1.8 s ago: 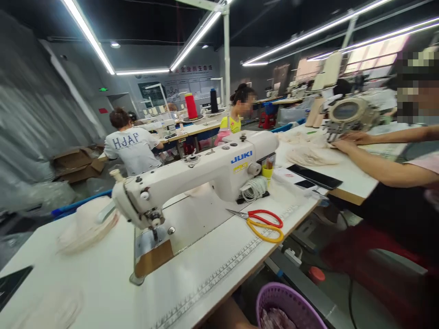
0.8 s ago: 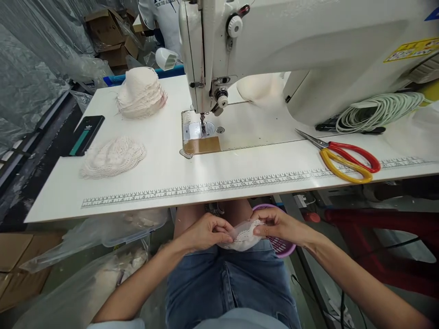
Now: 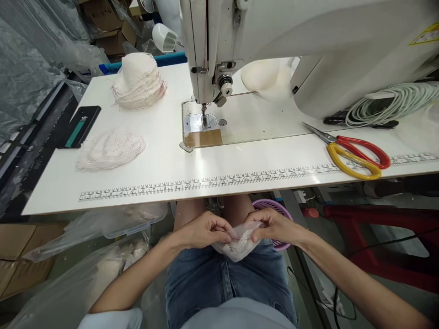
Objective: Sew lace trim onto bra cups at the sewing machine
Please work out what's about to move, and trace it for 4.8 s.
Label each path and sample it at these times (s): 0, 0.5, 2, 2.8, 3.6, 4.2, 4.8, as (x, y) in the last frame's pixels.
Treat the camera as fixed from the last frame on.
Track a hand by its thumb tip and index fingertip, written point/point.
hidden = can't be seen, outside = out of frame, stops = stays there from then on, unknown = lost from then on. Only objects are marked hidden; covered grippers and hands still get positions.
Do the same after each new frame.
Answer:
lace and mesh bra cup: (239, 242) (239, 238) (232, 244) (230, 239) (229, 241) stops
left hand: (235, 240)/(239, 239) (226, 240)/(233, 241) (229, 241)/(229, 240) (225, 245)/(225, 238) (221, 248)/(221, 244) (219, 248)/(216, 247) (223, 258)/(220, 249)
right hand: (252, 237)/(247, 233) (249, 231)/(248, 231) (238, 244)/(238, 243) (237, 241)/(240, 239) (238, 241)/(238, 243) (235, 244)/(236, 246) (230, 244)/(233, 249)

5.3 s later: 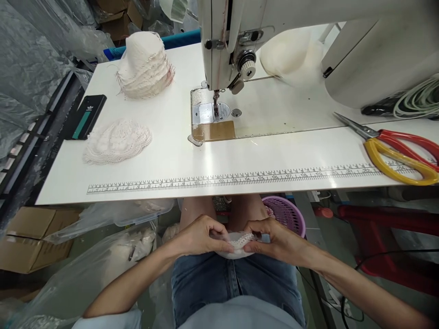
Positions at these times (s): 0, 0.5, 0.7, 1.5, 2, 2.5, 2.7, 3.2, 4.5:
lace and mesh bra cup: (237, 246) (238, 246) (239, 245) (238, 245) (237, 246) (240, 252) (241, 252) stops
left hand: (237, 252)/(229, 251) (239, 254)/(233, 252) (238, 253)/(233, 251) (238, 252)/(233, 250) (241, 258)/(237, 245) (250, 254)/(240, 247) (251, 255)/(239, 247) (255, 252)/(237, 248) (244, 258)/(243, 256)
right hand: (244, 249)/(248, 249) (245, 254)/(247, 252) (244, 250)/(248, 252) (245, 255)/(245, 250) (242, 247)/(247, 252) (248, 251)/(251, 252) (249, 251)/(253, 254) (248, 250)/(261, 253) (251, 249)/(253, 255)

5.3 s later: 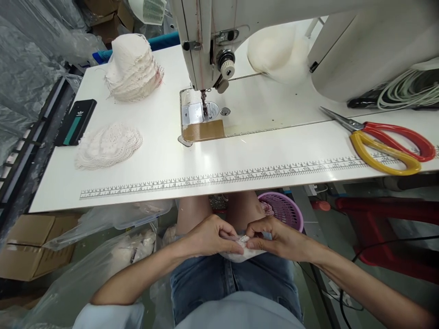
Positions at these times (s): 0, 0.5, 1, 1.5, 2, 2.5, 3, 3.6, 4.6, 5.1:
lace and mesh bra cup: (242, 250) (243, 247) (247, 249) (283, 243) (257, 244) (252, 249) (248, 242) (246, 239) (249, 239) (253, 242)
red and yellow scissors: (377, 141) (377, 141) (377, 141) (377, 141) (377, 151) (337, 204) (304, 248) (301, 244) (302, 247) (305, 248)
left hand: (252, 253)/(237, 252) (251, 252)/(237, 250) (260, 248)/(250, 246) (294, 241)/(275, 235) (267, 239)/(259, 231) (259, 244)/(258, 237) (258, 236)/(256, 232) (254, 233)/(251, 229) (264, 232)/(257, 231) (270, 236)/(262, 235)
right hand: (246, 248)/(249, 252) (247, 247)/(252, 249) (253, 246)/(259, 249) (398, 177)/(385, 170) (400, 166)/(401, 142) unknown

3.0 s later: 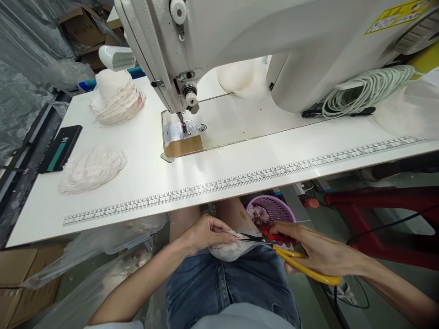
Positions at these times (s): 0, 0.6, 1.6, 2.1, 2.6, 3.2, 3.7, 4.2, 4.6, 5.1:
lace and mesh bra cup: (232, 249) (230, 246) (232, 245) (236, 248) (239, 247) (242, 249) (244, 251) (236, 251) (208, 245) (137, 242)
red and yellow scissors: (285, 248) (280, 244) (282, 247) (286, 248) (283, 248) (287, 251) (283, 250) (291, 217) (297, 186) (308, 140)
left hand: (239, 241)/(239, 237) (235, 238)/(234, 235) (243, 236)/(240, 236) (248, 240)/(244, 240) (254, 239)/(244, 243) (256, 243)/(247, 243) (255, 243)/(249, 243) (243, 242)/(242, 238) (211, 233)/(213, 231) (126, 277)/(140, 229)
right hand: (281, 265)/(266, 237) (277, 261)/(268, 241) (279, 257)/(277, 249) (285, 261)/(278, 250) (279, 254)/(278, 250) (283, 259)/(278, 247) (278, 256)/(277, 250) unknown

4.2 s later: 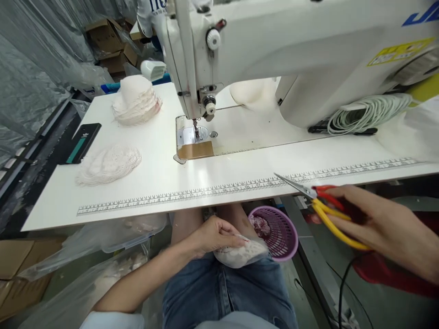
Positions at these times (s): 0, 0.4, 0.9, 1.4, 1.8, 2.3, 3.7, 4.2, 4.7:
lace and mesh bra cup: (241, 253) (216, 243) (160, 230) (114, 90) (144, 100) (135, 98) stops
red and yellow scissors: (299, 226) (311, 196) (330, 152) stops
pale pink lace piece: hidden hidden hidden hidden hidden (93, 160) (39, 157) outside outside
pale pink lace piece: hidden hidden hidden hidden hidden hidden (104, 170) (78, 162) (309, 53)
left hand: (250, 244)/(247, 241) (220, 233)/(219, 232) (141, 264)/(153, 223) (90, 80)/(88, 78) (126, 92)/(130, 89) (120, 164)/(125, 158) outside/(7, 146) outside outside

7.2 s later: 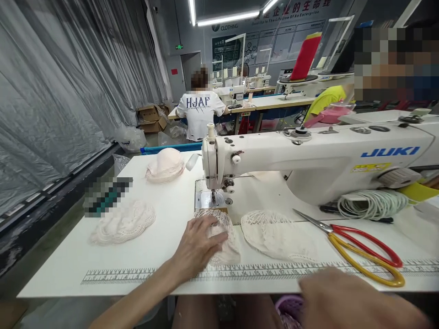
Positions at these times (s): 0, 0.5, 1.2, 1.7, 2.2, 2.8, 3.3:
pale pink lace piece: (221, 238) (221, 235) (205, 230) stops
sheer mesh lining piece: hidden hidden (259, 179) (260, 180) (284, 194) (294, 190) (289, 195)
left hand: (219, 244)/(228, 235) (220, 261)/(234, 250) (221, 266)/(239, 247) (255, 239)/(268, 230) (258, 195)/(272, 190) (292, 184)/(291, 183) (286, 182)/(289, 183)
right hand: (291, 309)/(281, 306) (298, 305)/(283, 287) (256, 181)/(247, 179) (272, 182)/(265, 183) (318, 200)/(296, 195) (330, 214)/(320, 207) (297, 188)/(294, 190)

